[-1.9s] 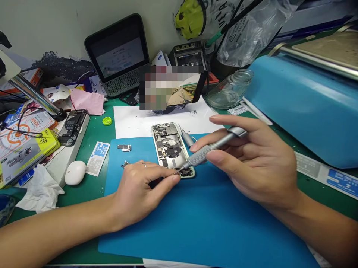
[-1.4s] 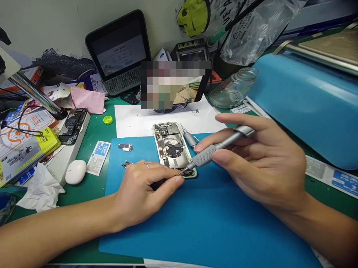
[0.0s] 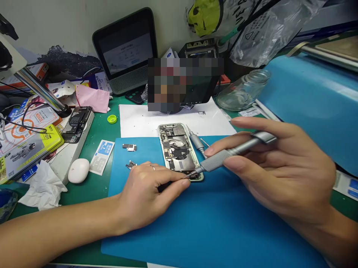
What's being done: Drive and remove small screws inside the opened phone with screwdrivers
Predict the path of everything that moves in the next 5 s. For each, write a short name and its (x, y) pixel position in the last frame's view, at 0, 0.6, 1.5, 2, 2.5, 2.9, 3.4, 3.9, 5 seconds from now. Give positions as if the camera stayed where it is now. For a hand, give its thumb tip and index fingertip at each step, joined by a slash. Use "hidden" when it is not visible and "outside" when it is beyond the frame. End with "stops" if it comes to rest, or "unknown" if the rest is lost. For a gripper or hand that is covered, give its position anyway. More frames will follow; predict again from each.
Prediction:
light gray precision screwdriver: (230, 155) (228, 155) (237, 148) (215, 162) (205, 165) (197, 167) (190, 174) (191, 169) (180, 172)
left hand: (189, 177)/(192, 186) (189, 179)/(191, 184) (213, 248)/(196, 232) (213, 266)/(201, 227) outside/(201, 227) (214, 265)/(201, 227) (213, 266)/(200, 231) (214, 266)/(198, 229) (214, 253)/(194, 223)
right hand: (217, 154)/(235, 118) (219, 157)/(240, 116) (220, 153)/(256, 112) (203, 168)/(219, 140) (197, 173)/(201, 149) (195, 176)/(194, 144) (194, 177)/(178, 159) (202, 181)/(182, 158) (188, 174)/(170, 162)

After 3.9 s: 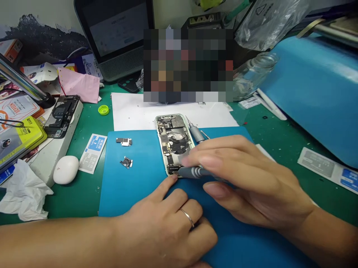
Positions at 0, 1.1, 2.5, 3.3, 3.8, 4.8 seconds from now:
light gray precision screwdriver: hidden hidden (196, 172) hidden hidden (230, 128)
left hand: outside/(198, 230) (214, 254)/(193, 223) (225, 260)/(194, 222) (216, 263)/(191, 219) (216, 262)/(196, 220) (208, 260)/(195, 220)
right hand: (208, 183)/(190, 160) (191, 175)/(174, 165) (193, 177)/(174, 165) (186, 175)/(169, 166) (228, 139)/(312, 79) (215, 128)/(209, 135)

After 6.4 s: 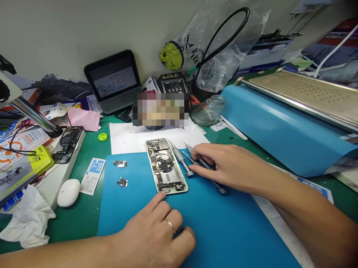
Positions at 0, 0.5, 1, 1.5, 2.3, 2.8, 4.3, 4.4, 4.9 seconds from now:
light gray precision screwdriver: (197, 158) (190, 154) (187, 159) stops
dark gray precision screwdriver: (213, 179) (212, 175) (208, 161) (210, 151) (214, 135) (231, 129) (221, 147) (219, 148) (201, 161)
left hand: outside/(188, 235) outside/(188, 235) outside/(188, 236) outside/(188, 235) outside/(187, 234) (194, 251)/(183, 232) outside/(187, 233) outside/(186, 234) outside/(189, 240)
right hand: (190, 163)/(200, 164) (189, 158)/(198, 164) (193, 143)/(198, 152) unknown

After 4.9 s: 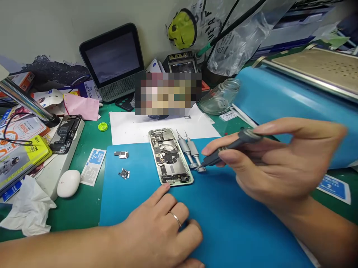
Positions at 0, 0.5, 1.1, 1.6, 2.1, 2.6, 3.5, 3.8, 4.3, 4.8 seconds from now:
dark gray precision screwdriver: (227, 150) (190, 166) (189, 165) (185, 169) (184, 168) (184, 168) (182, 171) (187, 164) (184, 164) (184, 166)
left hand: (204, 267)/(192, 230) (205, 267)/(192, 231) (204, 264)/(192, 230) (209, 267)/(189, 225) (203, 263)/(186, 225) (204, 264)/(189, 230) (206, 267)/(189, 228) (205, 265)/(187, 226) (207, 265)/(187, 225) (208, 267)/(190, 225)
right hand: (213, 150)/(240, 133) (186, 170)/(188, 154) (186, 169)/(176, 161) (183, 172)/(176, 160) (184, 168)/(178, 155) (183, 169)/(177, 156) (184, 173)/(173, 159) (185, 165)/(177, 151) (186, 166)/(178, 155) (185, 167)/(175, 160)

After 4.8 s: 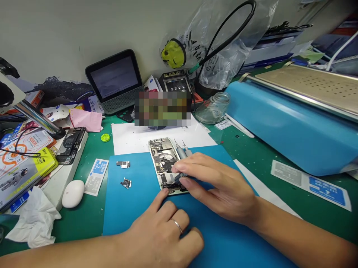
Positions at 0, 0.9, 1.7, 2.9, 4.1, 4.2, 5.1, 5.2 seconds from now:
dark gray precision screwdriver: (181, 176) (180, 177) (179, 179) (181, 176) (185, 170) (185, 170) (179, 179) (179, 180)
right hand: (183, 176)/(172, 171) (183, 176)/(171, 164) (183, 179)/(172, 173) (179, 182)/(174, 162) (180, 175)/(177, 153) (180, 174)/(177, 152) (178, 184)/(171, 170) (179, 184)/(171, 171)

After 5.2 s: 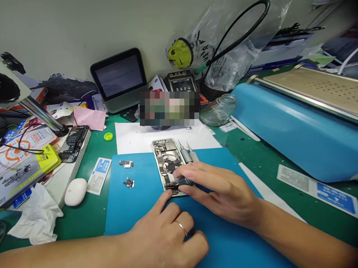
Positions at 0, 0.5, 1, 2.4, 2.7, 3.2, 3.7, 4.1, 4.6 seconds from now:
dark gray precision screwdriver: (186, 181) (188, 178) (190, 176) (185, 184) (185, 179) (189, 175) (185, 175) (186, 175) (192, 167)
left hand: outside/(195, 241) outside/(198, 240) outside/(200, 245) outside/(200, 246) outside/(199, 241) outside/(199, 239) outside/(198, 235) outside/(198, 233) outside/(194, 232)
right hand: (185, 185)/(180, 171) (189, 179)/(182, 160) (187, 180)/(184, 160) (177, 189)/(183, 183) (178, 185)/(181, 177) (181, 181)/(186, 171) (176, 179)/(175, 171) (178, 179)/(177, 169) (185, 173)/(188, 157)

